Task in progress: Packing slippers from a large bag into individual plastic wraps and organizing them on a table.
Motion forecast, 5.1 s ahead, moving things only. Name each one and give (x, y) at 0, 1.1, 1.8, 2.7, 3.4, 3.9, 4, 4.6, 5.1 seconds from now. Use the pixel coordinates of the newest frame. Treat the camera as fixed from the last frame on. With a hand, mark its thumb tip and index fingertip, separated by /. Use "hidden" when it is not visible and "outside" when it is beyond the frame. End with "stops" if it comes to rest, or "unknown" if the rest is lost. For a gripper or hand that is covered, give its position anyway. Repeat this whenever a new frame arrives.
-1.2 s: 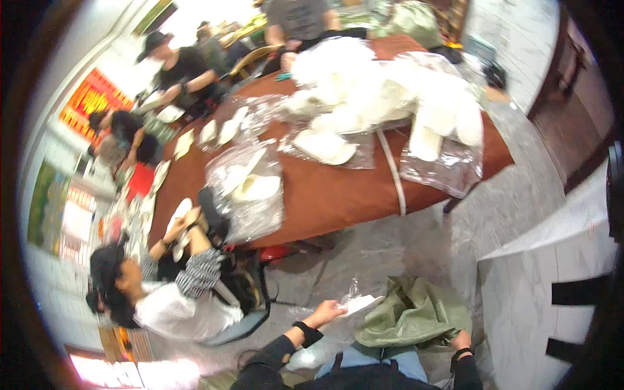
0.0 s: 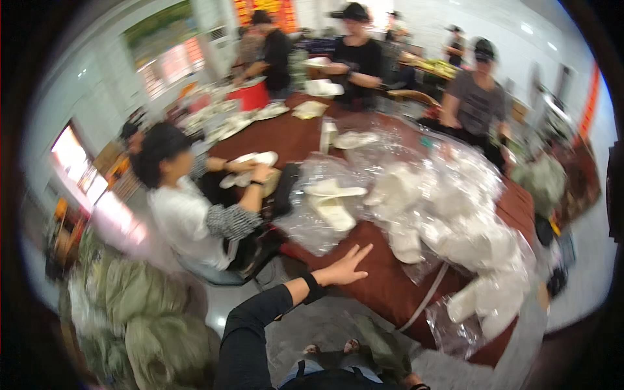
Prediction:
green woven sack: (382, 349) (373, 348) (373, 358) (374, 360) (383, 354) (369, 343) (382, 338) (383, 349) (378, 315)
stack of clear plastic bags: hidden (481, 162) (481, 162) (481, 162) (481, 162) (481, 162) (481, 162) (481, 162) (425, 227)
left hand: (366, 275)/(371, 244) (392, 259)/(393, 250) (357, 228)/(352, 207) (392, 241)/(391, 232) (389, 234)/(387, 228) (384, 259)/(381, 246) (391, 266)/(390, 252) (376, 240)/(357, 232) (393, 233)/(378, 234)
right hand: (402, 372)/(407, 375) (391, 369)/(395, 371) (391, 382)/(393, 383) (392, 380)/(398, 381) (391, 369)/(394, 370) (399, 376)/(402, 374) (403, 373)/(403, 371) (385, 365)/(394, 360) (403, 272)/(421, 263)

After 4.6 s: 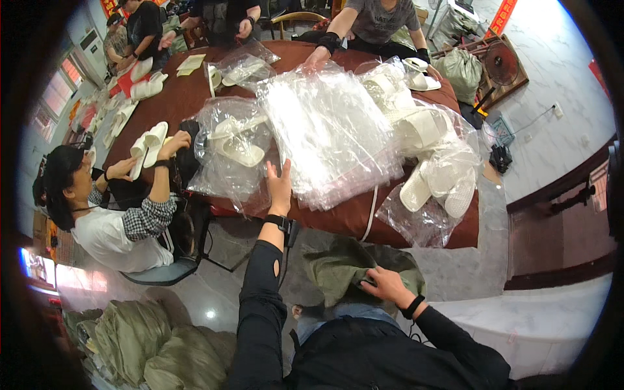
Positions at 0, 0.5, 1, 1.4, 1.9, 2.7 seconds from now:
green woven sack: (353, 268) (327, 237) (327, 237) (327, 237) (327, 237) (288, 285)
stack of clear plastic bags: (329, 135) (341, 110) (344, 115) (350, 114) (354, 90) outside
left hand: (288, 161)/(267, 163) (305, 148)/(291, 156) (320, 152)/(296, 149) (338, 147)/(317, 134) (341, 153)/(330, 126) (218, 369)/(198, 363)
right hand: (365, 284)/(370, 275) (331, 182)/(347, 167) (336, 185)/(349, 181) (344, 182)/(354, 178) (337, 216)/(338, 206) (321, 280)/(320, 257)

